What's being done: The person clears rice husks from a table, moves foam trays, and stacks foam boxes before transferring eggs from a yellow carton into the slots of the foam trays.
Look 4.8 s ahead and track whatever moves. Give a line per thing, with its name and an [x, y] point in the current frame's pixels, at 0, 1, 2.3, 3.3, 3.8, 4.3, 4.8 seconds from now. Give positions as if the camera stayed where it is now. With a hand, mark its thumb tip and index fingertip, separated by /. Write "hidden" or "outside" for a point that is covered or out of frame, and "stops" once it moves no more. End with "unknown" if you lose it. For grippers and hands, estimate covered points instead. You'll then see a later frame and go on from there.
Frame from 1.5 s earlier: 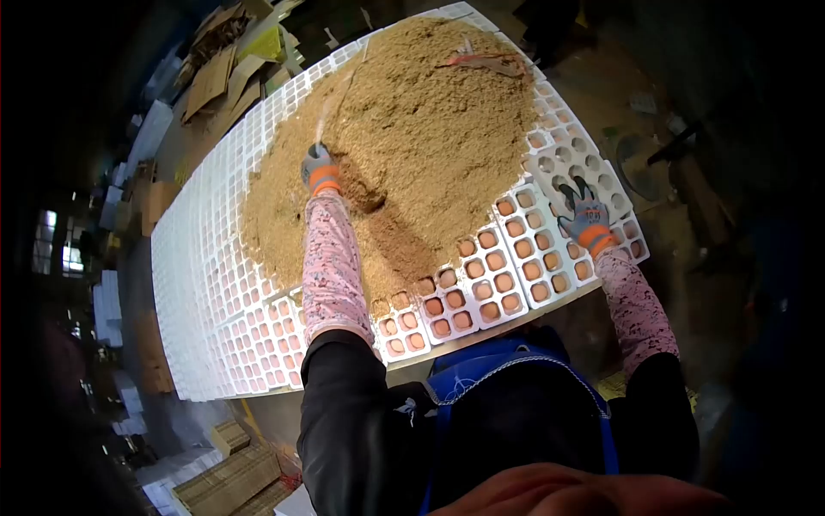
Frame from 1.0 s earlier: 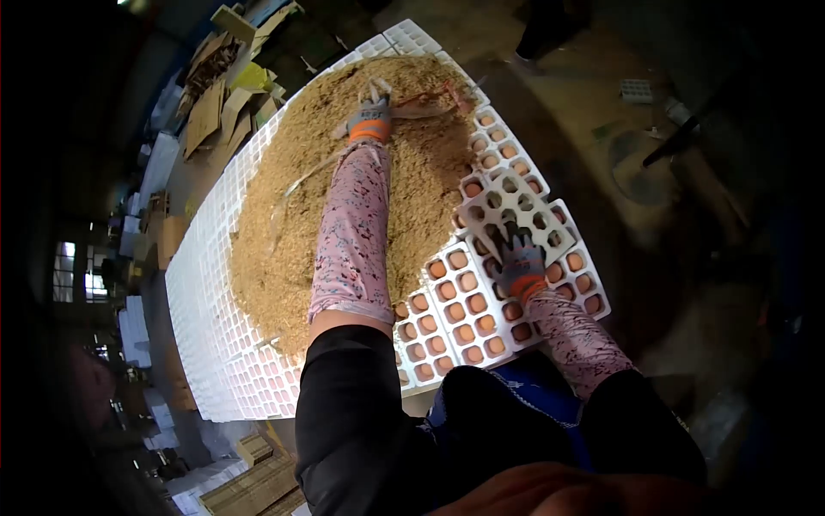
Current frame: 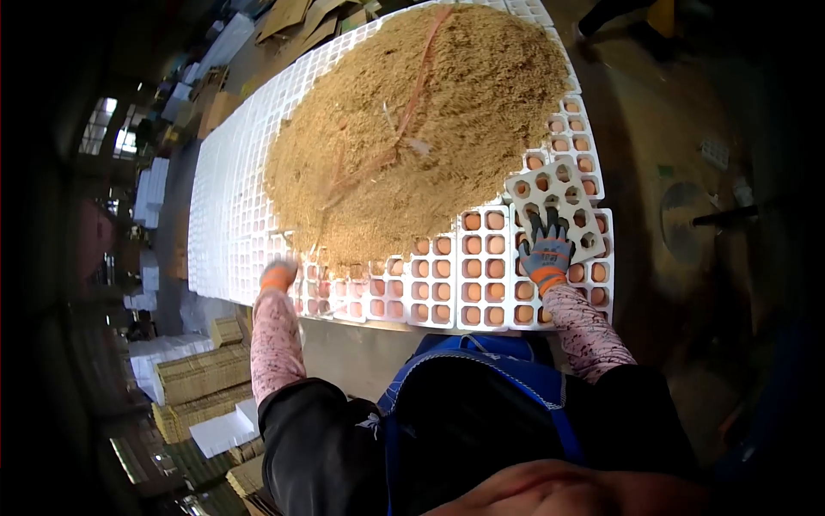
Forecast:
white foam tray with round holes: [557, 210] [551, 227] [534, 221] [553, 247] [467, 339] [439, 314] [507, 206]
bunch of red and white plastic strings: [329, 206] [311, 238] [345, 178] [336, 425] [342, 414] [313, 340] [313, 340]
left hand: [294, 265]/[288, 268] [272, 263]/[272, 277] [302, 196]/[308, 194] [315, 450]/[319, 452] [300, 435]/[299, 436] [278, 408]/[276, 410] [293, 273]/[285, 257]
right hand: [523, 247]/[539, 226] [518, 257]/[539, 238] [508, 244]/[528, 226] [526, 275]/[552, 252] [445, 334]/[459, 317] [435, 324]/[447, 310] [508, 221]/[518, 203]

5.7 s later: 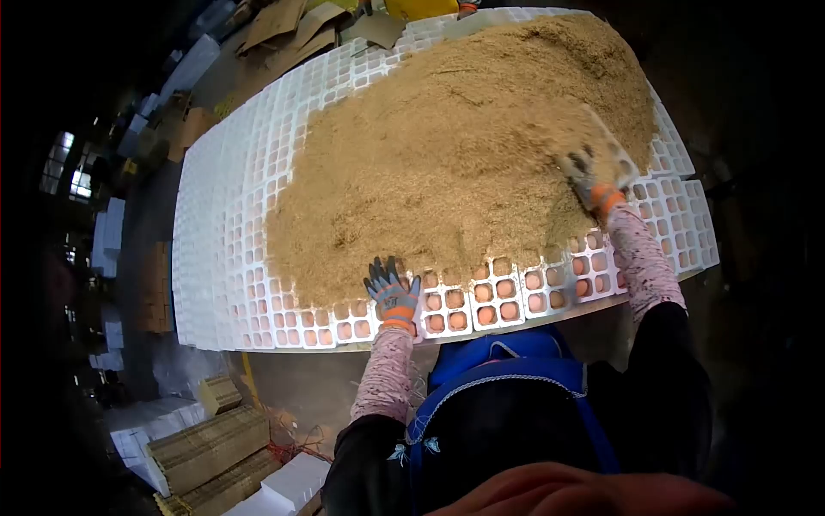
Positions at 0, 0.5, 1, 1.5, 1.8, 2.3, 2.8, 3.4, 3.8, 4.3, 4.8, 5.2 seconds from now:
white foam tray with round holes: [603, 152] [497, 188] [607, 97] [651, 112] [568, 126] [664, 183] [450, 208] [494, 139] [335, 167] [424, 250] [278, 247] [383, 181]
left hand: [421, 281]/[388, 259] [400, 279]/[372, 261] [457, 232]/[430, 209] [478, 218]/[432, 216] [483, 225]/[436, 223] [414, 328]/[381, 325] [395, 340]/[357, 328] [326, 307]/[304, 285] [312, 313]/[295, 298] [246, 316]/[231, 302] [223, 303]/[206, 295] [236, 305]/[227, 295]
right hand: [574, 179]/[565, 157] [456, 203]/[458, 195] [584, 111]/[590, 88] [635, 118]/[640, 111] [539, 131]/[538, 110] [642, 184]/[653, 170] [438, 218]/[436, 213] [474, 138]/[482, 131] [322, 174]/[323, 154] [400, 257]/[413, 242] [264, 245]/[279, 230] [370, 190]/[384, 182]

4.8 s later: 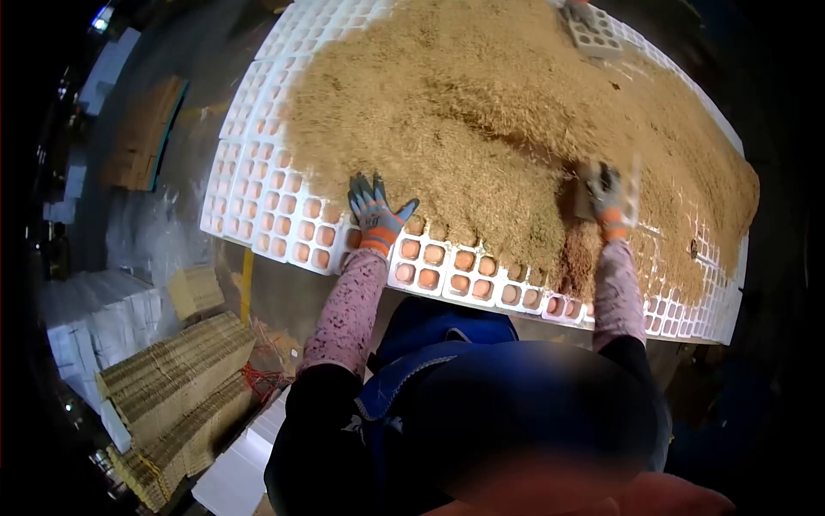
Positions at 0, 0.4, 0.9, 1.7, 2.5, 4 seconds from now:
white foam tray with round holes: [610, 191] [668, 188] [536, 107] [325, 83] [320, 48] [303, 212]
left hand: [415, 202]/[375, 169] [415, 209]/[387, 183] [462, 133]/[439, 105] [260, 149]/[234, 132] [258, 52]/[257, 45] [216, 199]/[217, 182]
right hand: [590, 173]/[601, 165] [649, 181]/[657, 183] [504, 101]/[514, 88] [308, 102]/[316, 78] [305, 57]/[319, 46] [289, 222]/[298, 200]

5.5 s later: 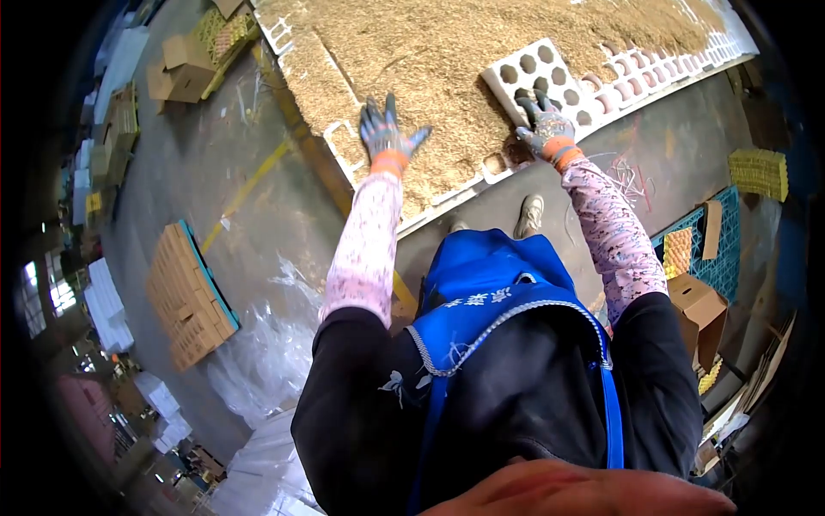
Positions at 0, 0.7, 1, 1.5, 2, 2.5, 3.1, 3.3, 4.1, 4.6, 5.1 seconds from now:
white foam tray with round holes: [539, 90] [559, 123] [633, 96] [486, 162] [498, 167] [386, 143] [474, 114] [590, 32] [660, 33] [593, 94] [447, 40]
left hand: [429, 126]/[394, 95] [456, 158]/[426, 140] [529, 147]/[519, 118] [405, 176]/[388, 157] [372, 155]/[355, 149] [325, 218]/[317, 218] [394, 146]/[367, 132] [489, 115]/[441, 94] [631, 94]/[617, 46] [506, 118]/[489, 87] [466, 131]/[444, 104]
right hand: [520, 131]/[520, 100] [567, 174]/[544, 139] [617, 119]/[626, 81] [492, 212]/[472, 163] [494, 209]/[486, 159] [394, 183]/[366, 156] [476, 149]/[452, 128] [587, 61]/[570, 31] [664, 55]/[648, 33] [587, 131]/[580, 96] [444, 78]/[432, 51]

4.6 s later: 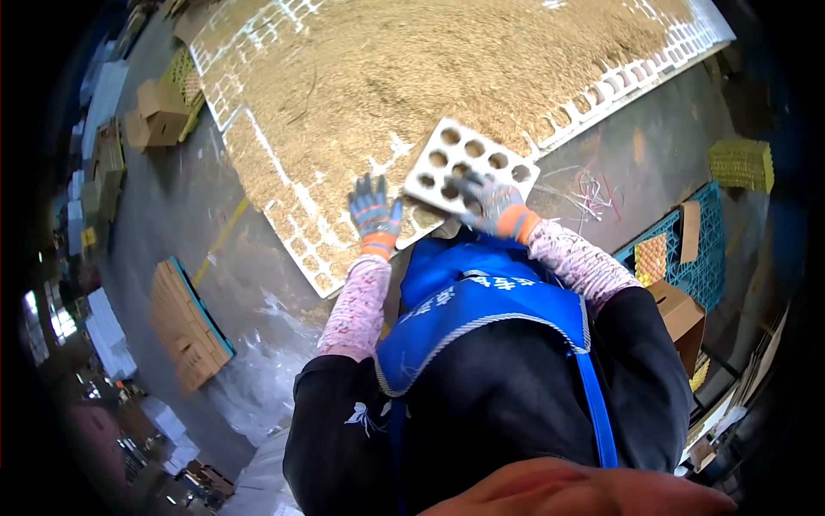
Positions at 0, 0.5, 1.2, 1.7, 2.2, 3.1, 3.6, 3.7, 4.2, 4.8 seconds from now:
white foam tray with round holes: [470, 174] [323, 154] [372, 96] [595, 4] [675, 30] outside outside outside [683, 7] [696, 28]
left hand: [401, 201]/[381, 175] [369, 217]/[347, 195] [360, 184]/[323, 174] [507, 108]/[480, 82] [514, 106]/[492, 79] [510, 102]/[471, 83] [535, 54]/[510, 38] [535, 50]/[511, 36] [539, 60]/[520, 46] [675, 52]/[662, 33]
right hand: [463, 216]/[454, 181] [324, 193]/[314, 166] [359, 126]/[348, 93] [567, 10]/outside [660, 24]/[662, 16] outside outside outside [673, 10]/outside [698, 43]/[687, 29]

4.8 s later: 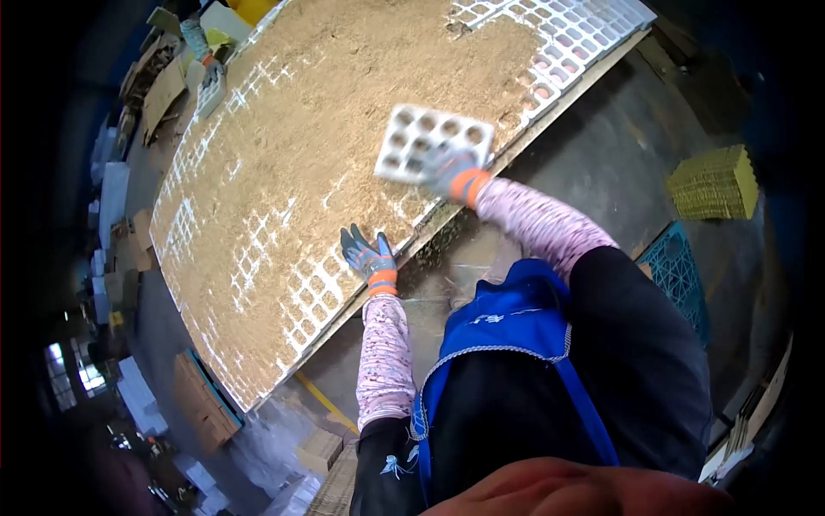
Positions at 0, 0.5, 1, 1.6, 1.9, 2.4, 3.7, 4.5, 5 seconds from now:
white foam tray with round holes: [434, 147] [490, 83] [568, 8] outside outside outside [606, 35] [521, 26] outside
left hand: [379, 236]/[348, 228] [408, 206]/[374, 201] [391, 164]/[362, 175] outside outside outside [585, 67]/[572, 50] [527, 119]/[499, 128] [600, 86]/[579, 86]
right hand: [432, 181]/[409, 170] [485, 110]/[478, 93] [553, 20]/[553, 1] outside outside outside [598, 49]/[595, 25] [536, 41]/[524, 37] outside

